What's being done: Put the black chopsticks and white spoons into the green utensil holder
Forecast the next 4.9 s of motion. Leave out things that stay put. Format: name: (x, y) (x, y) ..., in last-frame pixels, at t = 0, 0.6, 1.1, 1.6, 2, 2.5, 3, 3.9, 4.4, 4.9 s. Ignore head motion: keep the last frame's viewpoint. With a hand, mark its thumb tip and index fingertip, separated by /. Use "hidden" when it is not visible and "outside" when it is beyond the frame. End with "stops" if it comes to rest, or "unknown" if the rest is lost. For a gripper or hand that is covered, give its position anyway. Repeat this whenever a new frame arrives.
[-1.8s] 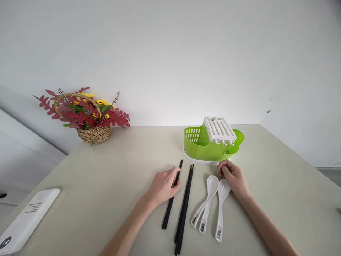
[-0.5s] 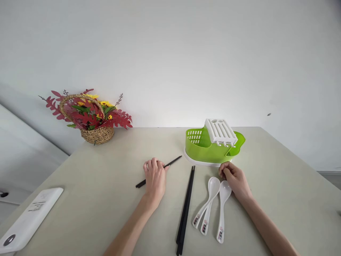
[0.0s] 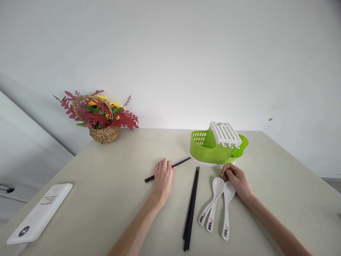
pair of black chopsticks: (168, 169) (189, 173) (191, 174) (198, 172) (196, 171) (195, 170) (195, 170) (196, 162) (220, 113) (207, 127)
left hand: (173, 167)/(173, 168) (190, 176)/(191, 174) (189, 178)/(192, 173) (189, 175)/(192, 185) (187, 173)/(191, 183) (186, 173)/(192, 181) (190, 176)/(197, 179) (187, 174)/(193, 172) (172, 164)/(179, 167) (178, 166)/(185, 171)
right hand: (225, 172)/(224, 173) (207, 172)/(204, 160) (196, 166)/(191, 176) (202, 165)/(198, 177) (198, 163)/(197, 176) (195, 162)/(194, 175) (196, 161)/(196, 173) (200, 147)/(207, 153) (240, 81)/(245, 92) (207, 105)/(214, 112)

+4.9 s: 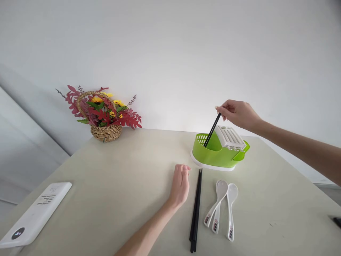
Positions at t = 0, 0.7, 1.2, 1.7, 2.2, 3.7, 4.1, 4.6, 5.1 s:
right hand: (215, 109)/(221, 115) (210, 114)/(216, 120) (215, 113)/(217, 114) (207, 156)/(205, 159) (213, 185)/(208, 190) (205, 193)/(201, 193) (205, 192)/(201, 193) (207, 192)/(205, 196) (207, 193)/(202, 194)

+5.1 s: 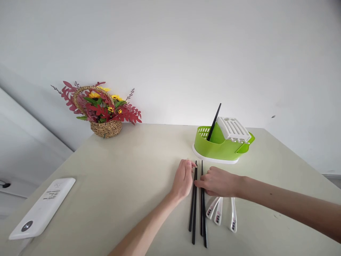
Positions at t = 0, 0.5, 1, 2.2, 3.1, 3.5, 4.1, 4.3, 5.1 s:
pair of black chopsticks: (204, 203) (205, 194) (198, 198) (191, 199) (190, 198) (189, 198) (194, 179) (202, 161) (226, 106)
left hand: (188, 160)/(196, 168) (194, 161)/(196, 171) (191, 161)/(198, 166) (190, 168)/(192, 175) (190, 165)/(194, 173) (191, 169)/(190, 176) (193, 179)/(197, 185) (195, 179)/(201, 185) (191, 158)/(197, 163)
right hand: (208, 186)/(204, 187) (211, 177)/(208, 180) (205, 180)/(204, 186) (199, 184)/(204, 195) (201, 186)/(195, 188) (188, 154)/(203, 162) (194, 138)/(213, 151) (207, 118)/(224, 135) (252, 71)/(247, 87)

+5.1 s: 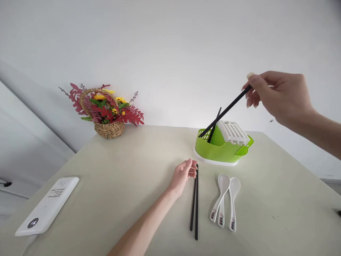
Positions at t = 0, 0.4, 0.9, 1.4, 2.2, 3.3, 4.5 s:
pair of black chopsticks: (226, 110) (217, 121) (210, 126) stops
pair of black chopsticks: (196, 200) (196, 200) (196, 200) (196, 200) (196, 200) (197, 177) (203, 171)
left hand: (192, 159)/(198, 164) (196, 160)/(201, 170) (197, 161)/(201, 171) (189, 157)/(191, 167) (191, 159)/(192, 169) (205, 170)/(208, 179) (202, 179)/(205, 185)
right hand: (250, 78)/(246, 93) (224, 97)/(226, 107) (212, 108)/(216, 117) unknown

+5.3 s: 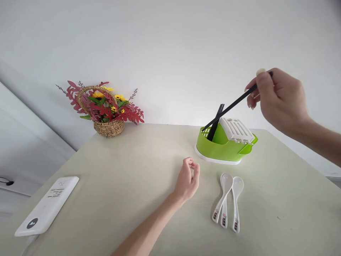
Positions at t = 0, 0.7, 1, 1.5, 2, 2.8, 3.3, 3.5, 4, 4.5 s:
pair of black chopsticks: (236, 102) (210, 123) (208, 124) (210, 120) stops
white soup spoon: (235, 202) (235, 202) (235, 202) (235, 202) (235, 202) (237, 204) (241, 209) (241, 195) (228, 118) (209, 128)
left hand: (198, 165)/(196, 163) (203, 170)/(201, 171) (203, 171)/(202, 173) stops
right hand: (259, 75)/(251, 93) (210, 108)/(215, 118) (209, 109)/(213, 117) (214, 116)/(211, 111) unknown

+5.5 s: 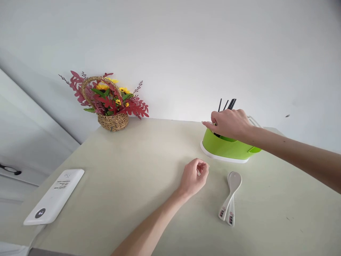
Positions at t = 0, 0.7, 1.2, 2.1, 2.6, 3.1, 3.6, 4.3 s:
white soup spoon: (231, 196) (231, 196) (231, 196) (231, 195) (231, 190) (243, 129) (234, 109) (214, 126)
right hand: (206, 122)/(217, 125) (226, 149)/(228, 153) (243, 173)/(244, 176) (234, 173)/(232, 174) (237, 167)/(232, 167) (263, 114)/(257, 124) (251, 99)/(246, 98) (220, 122)/(218, 127)

